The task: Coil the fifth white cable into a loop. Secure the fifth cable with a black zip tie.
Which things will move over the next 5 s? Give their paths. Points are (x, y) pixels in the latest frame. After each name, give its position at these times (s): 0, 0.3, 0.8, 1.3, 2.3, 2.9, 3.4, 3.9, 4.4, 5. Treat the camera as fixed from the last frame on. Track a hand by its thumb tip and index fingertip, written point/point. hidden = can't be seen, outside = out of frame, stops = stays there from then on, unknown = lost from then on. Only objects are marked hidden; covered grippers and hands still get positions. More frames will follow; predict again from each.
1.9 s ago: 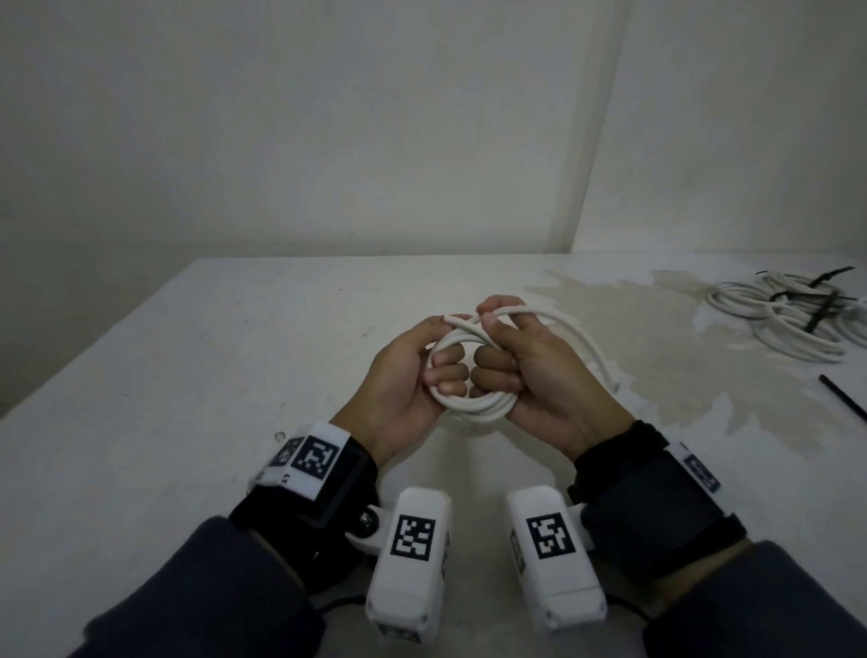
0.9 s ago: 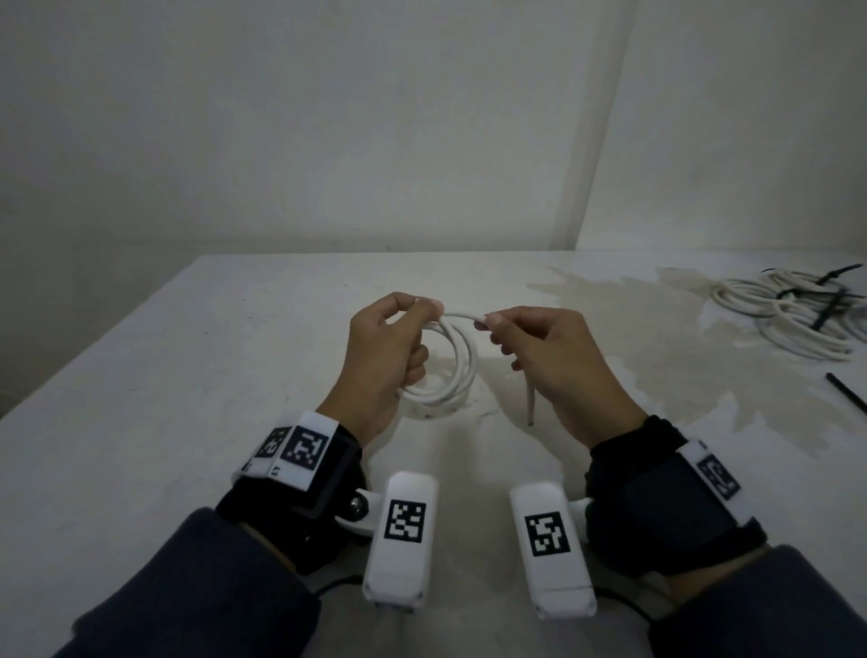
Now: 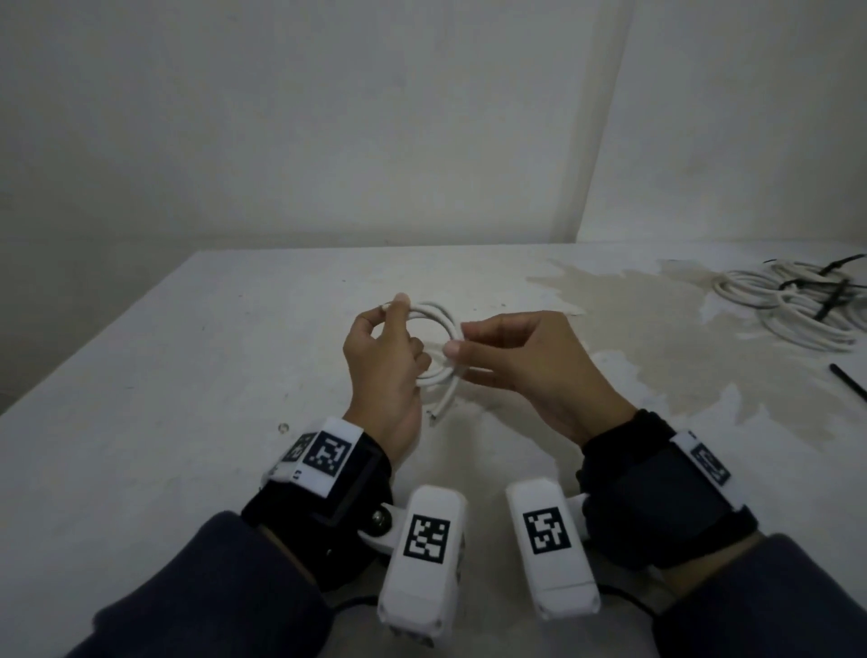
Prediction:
white coiled cable: (431, 347) (455, 346) (487, 380) (458, 355) (474, 357) (461, 373) (472, 393) (531, 387) (547, 386) (539, 384)
black zip tie: (852, 384) (852, 384) (852, 384) (852, 384) (852, 384) (852, 384) (852, 384) (852, 384) (704, 352) (557, 311)
left hand: (403, 295)/(402, 309) (431, 297)/(428, 310) (456, 355)/(480, 347) (440, 293)/(440, 323) (441, 302)/(440, 331) (434, 320)/(442, 337) (467, 340)/(462, 347) (519, 338)/(519, 345) (540, 339)/(539, 343) (535, 329)/(522, 340)
right hand: (448, 348)/(454, 342) (469, 343)/(495, 338) (490, 353)/(499, 345) (479, 330)/(479, 310) (487, 348)/(504, 344) (477, 354)/(485, 342) (485, 371)/(496, 371) (701, 348)/(701, 354) (717, 364)/(705, 348) (542, 329)/(550, 320)

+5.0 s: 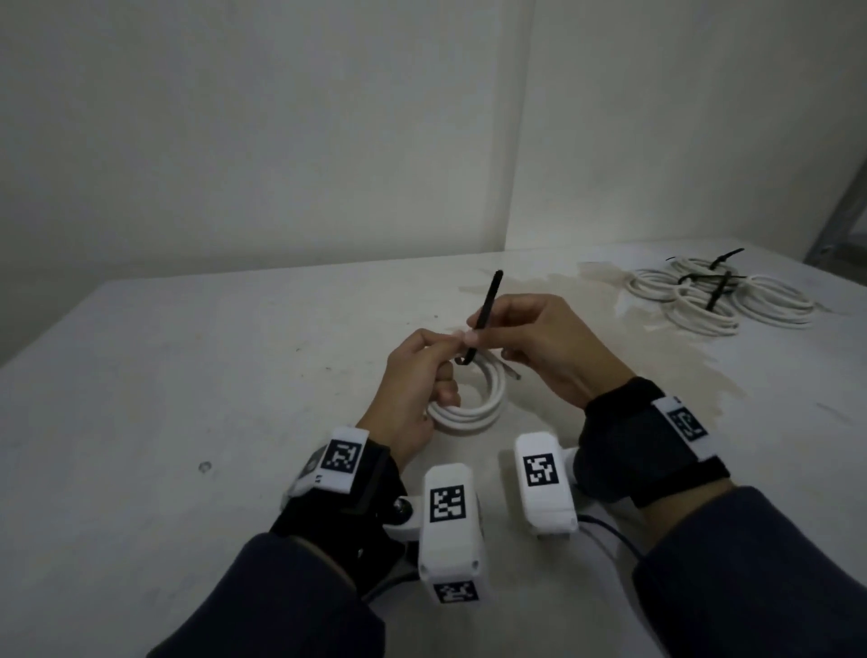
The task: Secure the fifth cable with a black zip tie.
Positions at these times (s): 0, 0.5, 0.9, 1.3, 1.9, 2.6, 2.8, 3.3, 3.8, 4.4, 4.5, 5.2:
black zip tie: (482, 319) (459, 354) (477, 335) (490, 345) (492, 355) (497, 352) (496, 352) (489, 352) (478, 346) (478, 345) (478, 345) (473, 351)
left hand: (460, 339)/(447, 351) (451, 342)/(457, 359) (445, 334)/(464, 345) (455, 326)/(477, 327) (465, 327)/(486, 332) (470, 333)/(490, 333) (471, 335)/(489, 331) (469, 332)/(489, 347) (458, 335)/(469, 331) (458, 332)/(470, 344) (458, 332)/(470, 345) (455, 339)/(467, 355)
right hand: (464, 339)/(469, 330) (463, 371)/(478, 356) (473, 318)/(461, 318) (473, 319)/(466, 285) (475, 338)/(457, 307) (479, 330)/(462, 322) (480, 327)/(467, 324) (474, 325)/(461, 325) (472, 345)/(461, 313) (474, 343)/(464, 321) (474, 344)/(467, 324) (464, 354)/(461, 326)

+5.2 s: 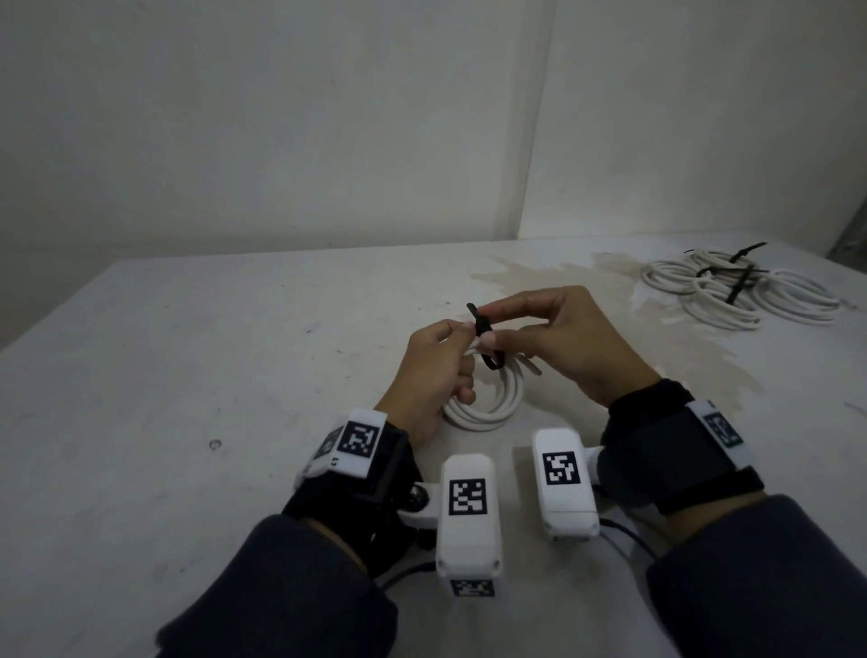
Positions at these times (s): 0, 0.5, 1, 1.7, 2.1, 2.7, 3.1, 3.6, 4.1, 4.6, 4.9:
white coiled cable: (484, 388) (482, 386) (486, 388) (487, 389) (487, 389) (495, 393) (496, 389) (504, 408) (500, 395) (499, 390) (503, 398)
black zip tie: (486, 338) (479, 338) (485, 340) (485, 341) (486, 340) (499, 357) (499, 346) (511, 344) (512, 302) (515, 290) (525, 299)
left hand: (469, 324)/(481, 341) (472, 321)/(481, 337) (472, 323)/(479, 343) (474, 323)/(481, 343) (476, 318)/(481, 342) (498, 325)/(501, 337) (511, 315)/(488, 348) (514, 333)/(499, 364) (514, 328)/(517, 342) (518, 325)/(511, 340) (519, 328)/(509, 348)
right hand: (478, 339)/(477, 310) (481, 368)/(472, 318) (477, 358)/(475, 317) (480, 362)/(477, 319) (485, 359)/(482, 320) (495, 320)/(492, 312) (506, 310)/(507, 306) (515, 306)/(514, 315) (499, 310)/(511, 314) (502, 295)/(509, 299) (506, 302)/(523, 307)

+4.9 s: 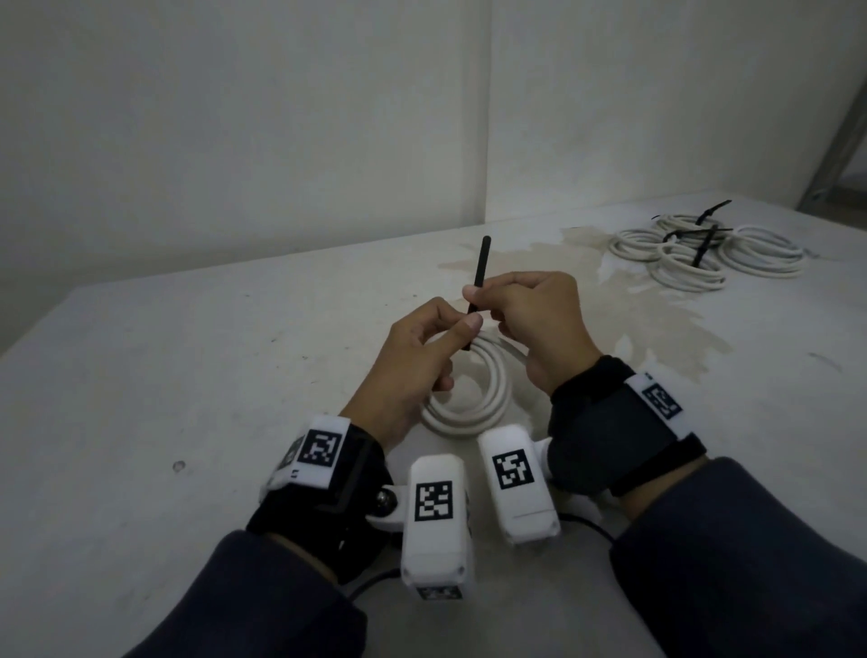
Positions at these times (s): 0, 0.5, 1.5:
white coiled cable: (466, 387) (457, 390) (434, 395)
black zip tie: (478, 285) (468, 296) (437, 304)
left hand: (476, 314)/(466, 336) (470, 314)/(467, 338) (428, 321)/(440, 338)
right hand: (462, 289)/(478, 294) (452, 297)/(463, 309) (415, 298)/(413, 326)

